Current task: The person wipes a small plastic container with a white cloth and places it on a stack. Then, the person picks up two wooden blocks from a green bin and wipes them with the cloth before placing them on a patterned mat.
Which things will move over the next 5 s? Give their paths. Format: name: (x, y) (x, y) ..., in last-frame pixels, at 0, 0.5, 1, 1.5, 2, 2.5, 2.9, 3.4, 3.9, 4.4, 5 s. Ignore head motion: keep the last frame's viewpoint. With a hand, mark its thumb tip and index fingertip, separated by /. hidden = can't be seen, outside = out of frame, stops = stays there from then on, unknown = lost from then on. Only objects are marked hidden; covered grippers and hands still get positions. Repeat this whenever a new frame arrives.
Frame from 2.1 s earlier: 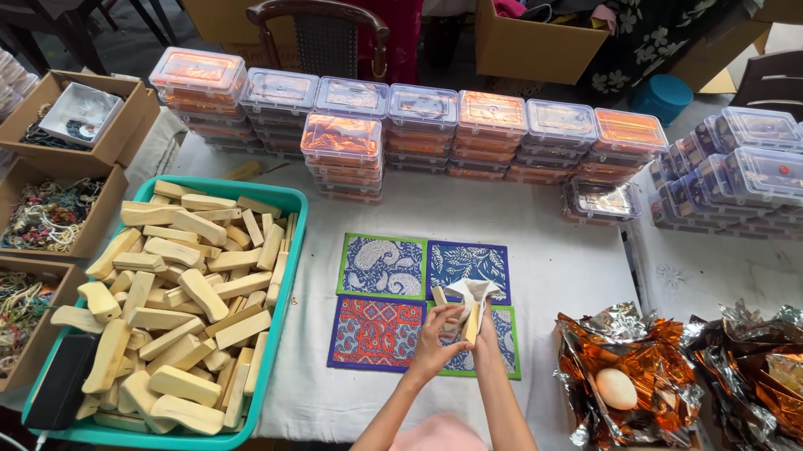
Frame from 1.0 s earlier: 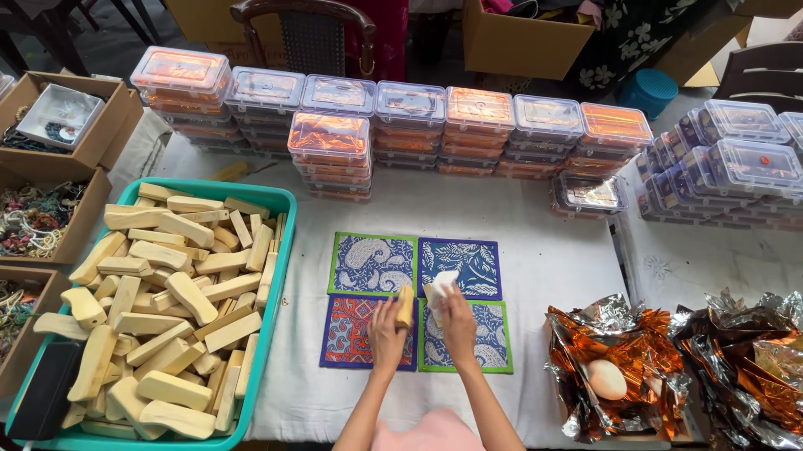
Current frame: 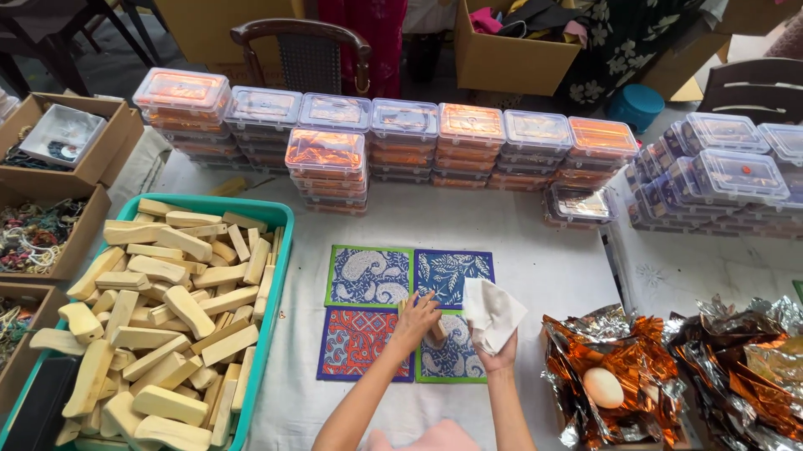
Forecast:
white cloth: (492, 313) (452, 307) (435, 308) (437, 339) (454, 315) (432, 331) (455, 314) (430, 311) (428, 328) (463, 322) (414, 329)
pale wooden block: (404, 309) (404, 309) (404, 309) (404, 309) (404, 309) (403, 317) (413, 309) (443, 319) (410, 317) (419, 324) (408, 324)
pale wooden block: (435, 330) (447, 312) (444, 314) (425, 310) (459, 333) (436, 307) (426, 296) stops
left hand: (429, 319)/(437, 314) (451, 308)/(432, 296) (444, 344)/(437, 322) (429, 319)/(410, 289) (452, 358)/(450, 350) (417, 332)/(407, 317) (413, 321)/(398, 301) (447, 348)/(434, 319) (431, 349)/(412, 305) (419, 333)/(410, 318) (416, 326)/(406, 308)
right hand: (516, 311)/(494, 295) (469, 305)/(453, 296) (458, 303)/(447, 297) (446, 313)/(438, 312) (479, 302)/(470, 299) (451, 314)/(450, 307) (475, 310)/(466, 302) (453, 310)/(443, 304) (434, 324)/(427, 323) (479, 316)/(484, 307) (436, 314)/(422, 302)

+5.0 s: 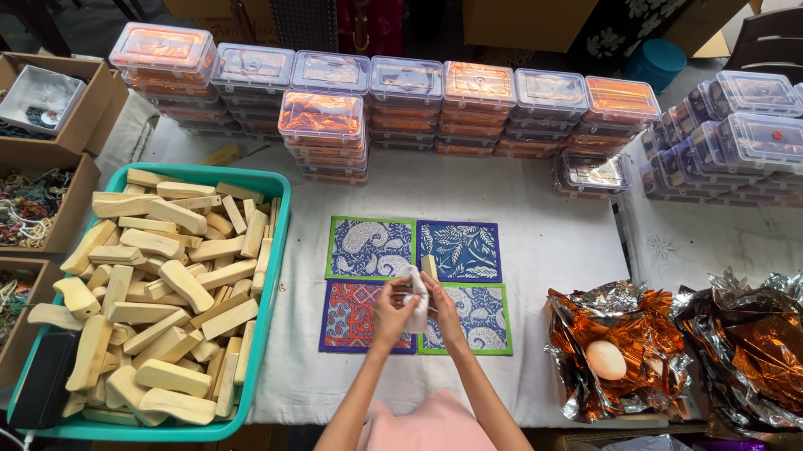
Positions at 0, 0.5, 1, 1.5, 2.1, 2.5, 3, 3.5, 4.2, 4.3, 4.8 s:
white cloth: (417, 301) (302, 286) stops
pale wooden block: (404, 298) (404, 298) (423, 291) (402, 276) (414, 279) (429, 276) (429, 286) stops
pale wooden block: (429, 267) (429, 267) (429, 267) (457, 275) (458, 277) (441, 277) (434, 291) stops
left hand: (419, 298)/(409, 280) (301, 311)/(282, 312) (417, 307)/(410, 288) (399, 288)/(397, 283) (413, 290)/(413, 285) (431, 293)/(425, 282) (419, 303)/(418, 282) (418, 305)/(416, 285) (416, 299)/(419, 279) (415, 305)/(417, 288) (416, 299)/(417, 279)
right hand: (440, 286)/(425, 274) (453, 291)/(454, 280) (430, 299)/(439, 279) (452, 301)/(462, 283) (452, 293)/(461, 280) (437, 296)/(444, 280) (449, 298)/(461, 276) (441, 300)/(434, 278) (444, 303)/(440, 279) stops

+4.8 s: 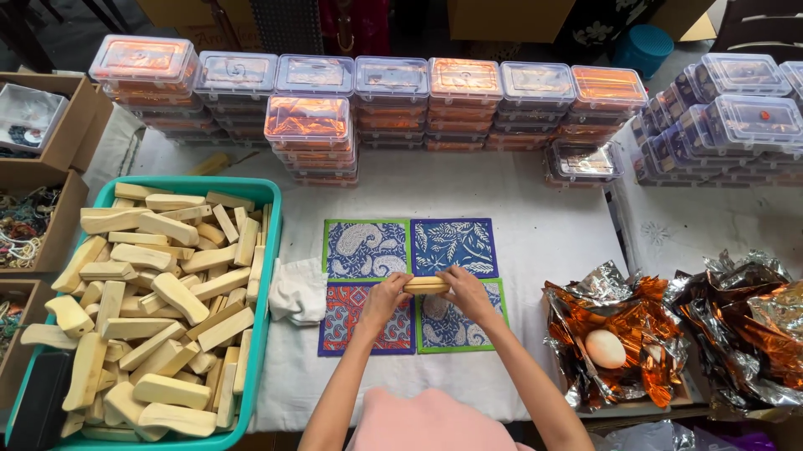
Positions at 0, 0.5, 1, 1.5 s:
left hand: (411, 295)/(411, 276) (411, 301)/(411, 280) (413, 310)/(409, 273) (384, 331)/(381, 313)
right hand: (440, 296)/(436, 273) (438, 302)/(436, 279) (441, 305)/(446, 272) (457, 343)/(458, 328)

